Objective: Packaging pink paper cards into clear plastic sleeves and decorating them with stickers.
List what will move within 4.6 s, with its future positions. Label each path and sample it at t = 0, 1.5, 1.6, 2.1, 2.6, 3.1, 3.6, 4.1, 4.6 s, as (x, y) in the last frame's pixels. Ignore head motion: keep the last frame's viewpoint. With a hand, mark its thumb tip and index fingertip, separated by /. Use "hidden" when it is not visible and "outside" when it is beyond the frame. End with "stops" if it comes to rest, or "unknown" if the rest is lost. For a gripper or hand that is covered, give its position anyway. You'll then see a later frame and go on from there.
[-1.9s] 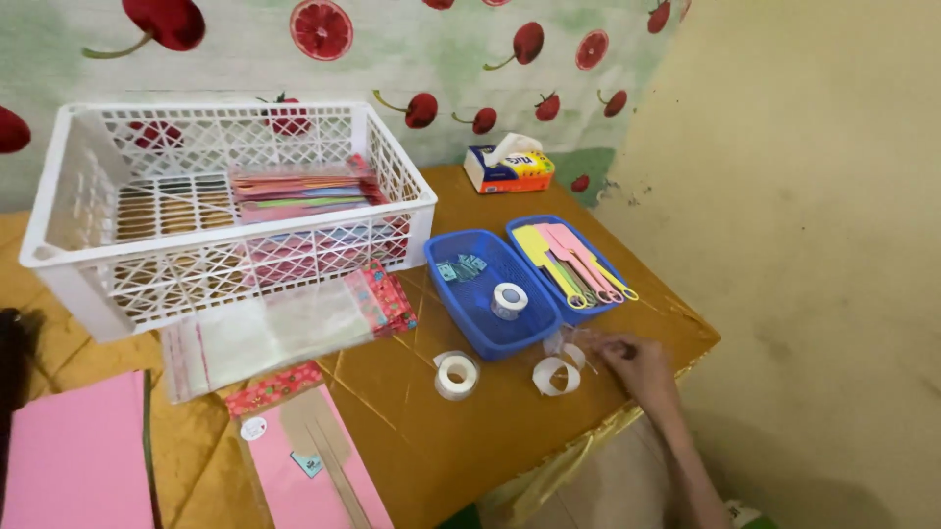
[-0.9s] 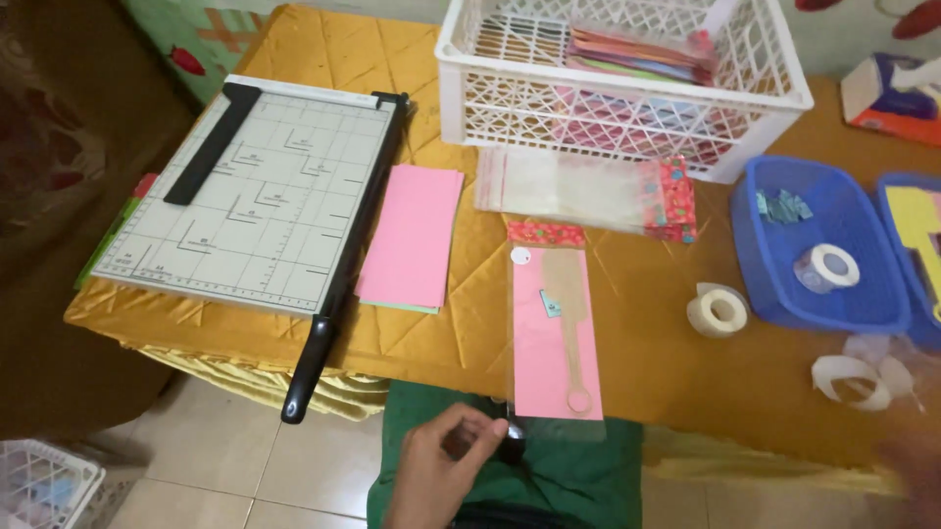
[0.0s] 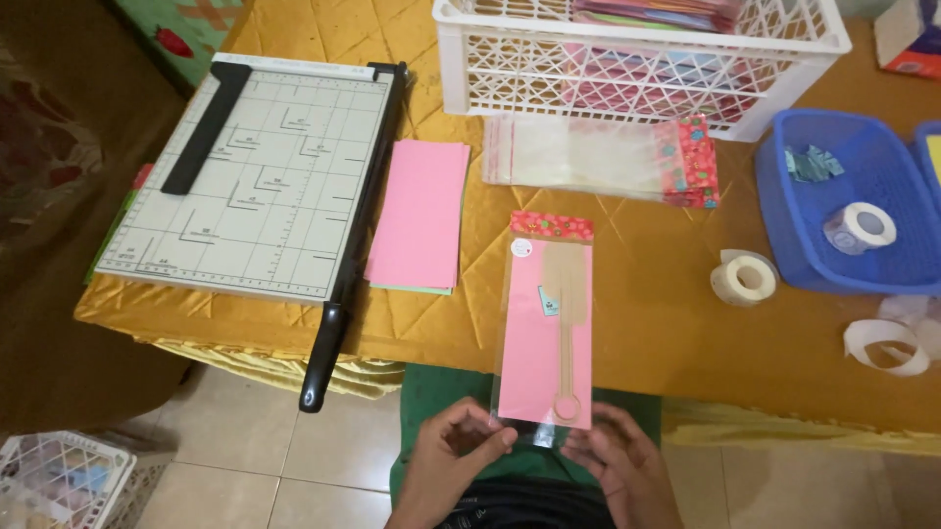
packaged pink card with tan paper spatula: (548, 323) (549, 336) (550, 336) (550, 333) (547, 336) (551, 338) (564, 340) (536, 345) (630, 331)
left hand: (511, 438)/(497, 440) (500, 436)/(509, 431) (501, 438)/(508, 432) (504, 435)/(505, 435) (490, 437)/(484, 440) (515, 430)/(517, 427) (521, 443)/(518, 429) (504, 409)/(505, 384) (570, 428)/(546, 350)
right hand: (598, 440)/(591, 407) (584, 448)/(586, 434) (591, 459)/(586, 439) (597, 431)/(588, 442) (595, 438)/(588, 447) (620, 449)/(618, 433) (590, 454)/(578, 437) unknown

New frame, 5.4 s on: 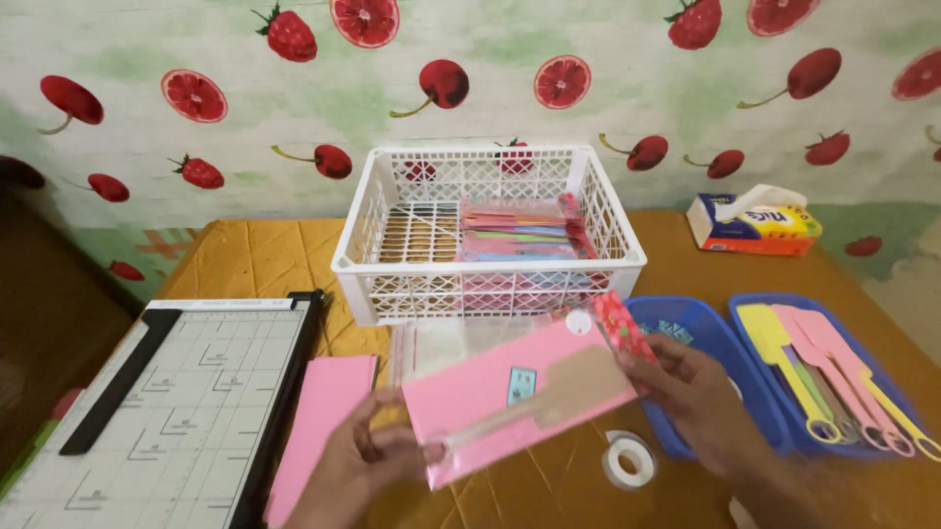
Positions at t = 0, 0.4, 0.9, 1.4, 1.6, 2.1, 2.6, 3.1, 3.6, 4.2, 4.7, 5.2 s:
packaged pink card with tan paper spatula: (525, 391) (506, 212) (510, 194) (515, 199) (517, 213) stops
clear plastic sleeve with red floral header: (470, 341) (470, 341) (470, 341) (470, 341) (470, 341) (470, 341) (488, 345) (485, 356) (486, 361) (484, 370) (490, 461) outside
left hand: (431, 454)/(421, 400) (437, 231)/(417, 193) (463, 197)/(456, 186) (471, 207)/(468, 203) (475, 201)/(473, 189) (479, 232)/(478, 214) (460, 379)/(464, 355) (451, 386)/(456, 380) (441, 383)/(437, 363) (436, 385)/(436, 377) (407, 510)/(401, 504) outside
right hand: (634, 361)/(616, 348) (588, 212)/(591, 187) (558, 194)/(559, 185) (563, 205)/(562, 207) (548, 196)/(551, 176) (468, 333)/(468, 322) (495, 386)/(488, 358) (502, 379)/(499, 369) (519, 364)/(514, 351) (525, 347)/(526, 329) (564, 440)/(579, 419) outside

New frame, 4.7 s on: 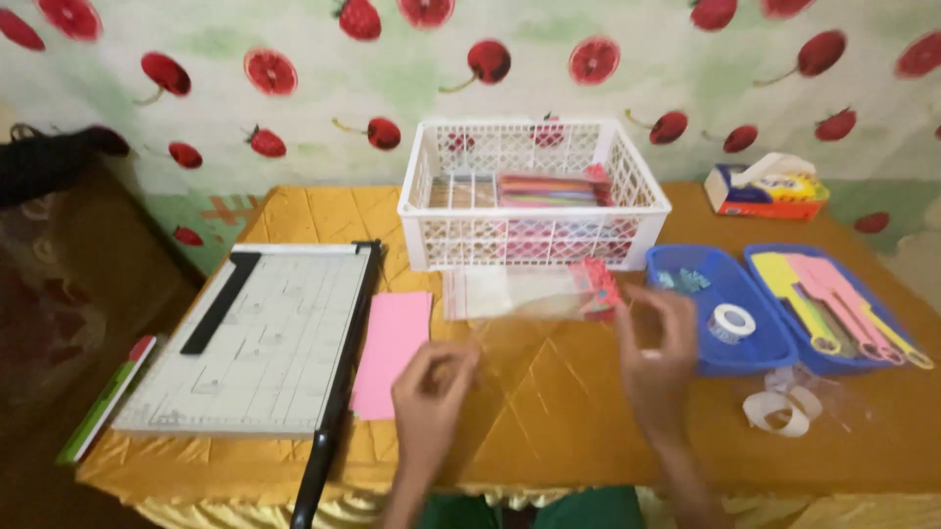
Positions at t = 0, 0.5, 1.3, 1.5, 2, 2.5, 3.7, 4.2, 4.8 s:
clear plastic sleeve with red floral header: (547, 326) (569, 411) (526, 361) (525, 357) (525, 359) (527, 374) (676, 304) (539, 369) (557, 349)
pink paper card: (390, 350) (390, 350) (390, 350) (390, 350) (390, 350) (390, 350) (370, 329) (405, 413) (432, 423)
left hand: (477, 361)/(473, 356) outside/(495, 509) (473, 475)/(470, 465) (489, 466)/(489, 440) (500, 466)/(499, 442) (512, 489)/(514, 463) (382, 399)/(378, 380) (371, 474)/(323, 451) (405, 490)/(395, 476)
right hand: (609, 319)/(624, 299) (564, 459)/(585, 416) (554, 359)/(571, 318) (535, 441)/(533, 415) (539, 438)/(533, 422) (572, 484)/(555, 473) (672, 443)/(658, 420) (542, 445)/(528, 422) (543, 382)/(547, 316)

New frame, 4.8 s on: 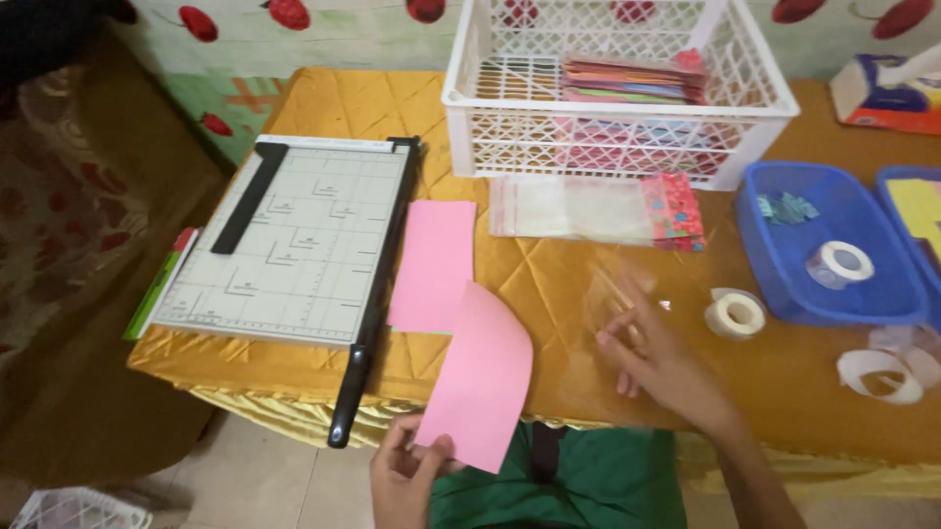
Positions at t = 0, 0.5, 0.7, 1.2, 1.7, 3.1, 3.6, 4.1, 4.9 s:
clear plastic sleeve with red floral header: (620, 309) (610, 308) (610, 308) (610, 308) (610, 308) (633, 346) (633, 347) (627, 350) (626, 363)
pink paper card: (479, 379) (636, 426) (592, 464) (535, 442) (592, 469) (599, 502) (606, 498) (612, 484) (626, 492)
left hand: (447, 441)/(437, 426) (550, 497)/(543, 483) (565, 487)/(560, 462) (520, 445)/(512, 442) (559, 466)/(577, 473) (561, 493)/(578, 507) (568, 488)/(586, 503) (577, 472)/(586, 496) (568, 438)/(579, 438)
right hand: (605, 346)/(614, 273) (620, 477)/(616, 452) (605, 498)/(594, 479) (572, 519)/(573, 522) (680, 472)/(645, 499) (630, 488)/(619, 459) (627, 492)/(617, 463) (626, 505)/(614, 479) (666, 523)/(646, 522)

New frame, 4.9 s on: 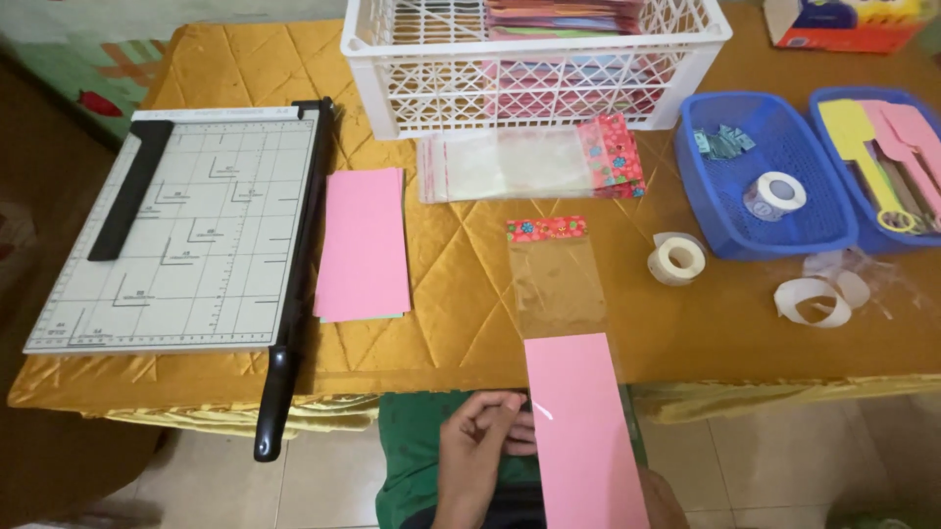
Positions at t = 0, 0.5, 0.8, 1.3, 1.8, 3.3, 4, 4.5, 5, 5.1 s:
clear plastic sleeve with red floral header: (563, 323) (559, 325) (578, 333) (571, 334) (581, 342) (582, 349) (590, 355) (592, 360) (600, 366) (599, 366)
pink paper card: (584, 438) (572, 435) (576, 423) (566, 392) (579, 379) (579, 362) (584, 353) (587, 358) (595, 363) (594, 363)
left hand: (515, 404)/(526, 401) (528, 406)/(535, 403) (532, 413)/(541, 411) (530, 415)/(535, 411) (538, 421)/(543, 419) (538, 424)/(542, 420) (548, 435)/(551, 432) (549, 436)/(550, 433) (556, 444)/(555, 441) (555, 444)/(553, 439)
right hand: (621, 462)/(604, 461) (603, 508)/(598, 507) (607, 493)/(600, 496) (592, 486)/(587, 492) (601, 468)/(599, 448) (577, 455)/(571, 435) (586, 444)/(566, 442) (593, 443)/(585, 439) (609, 441)/(599, 448) (607, 441)/(599, 445)

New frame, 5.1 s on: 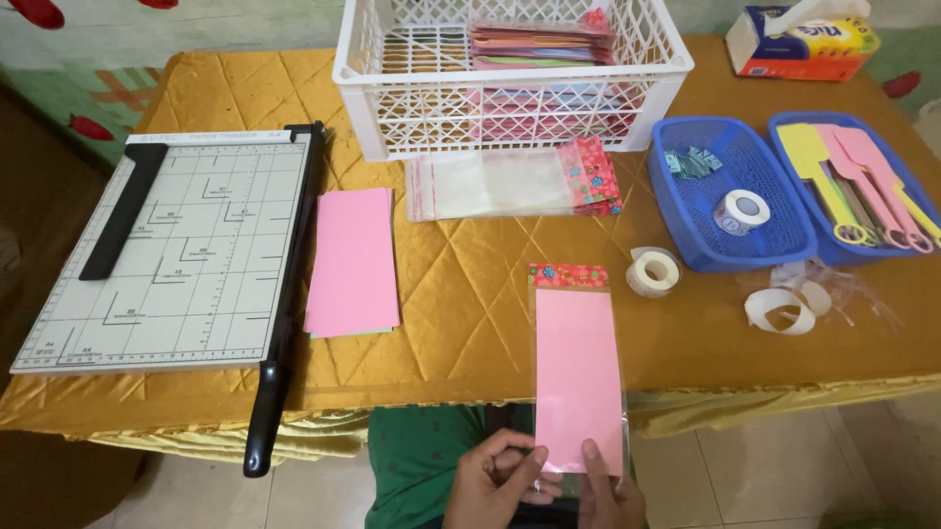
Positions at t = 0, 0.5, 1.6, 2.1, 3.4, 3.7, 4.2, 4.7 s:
clear plastic sleeve with red floral header: (578, 373) (559, 397) (502, 297) (505, 303) (532, 364) (544, 373) stops
pink paper card: (579, 379) (562, 406) (502, 302) (503, 311) (534, 367) (546, 379) stops
left hand: (542, 458)/(540, 453) (524, 426)/(525, 418) (470, 317)/(470, 278) (472, 310)/(468, 284) (497, 412)/(495, 402) (511, 431)/(507, 414) (513, 429)/(509, 409) (506, 433)/(498, 406)
right hand: (594, 457)/(586, 461) (589, 485)/(592, 463) (514, 402)/(506, 385) (497, 410)/(508, 390) (558, 475)/(573, 454) (587, 479)/(585, 452) (587, 472)/(588, 470) (573, 473)/(575, 444)

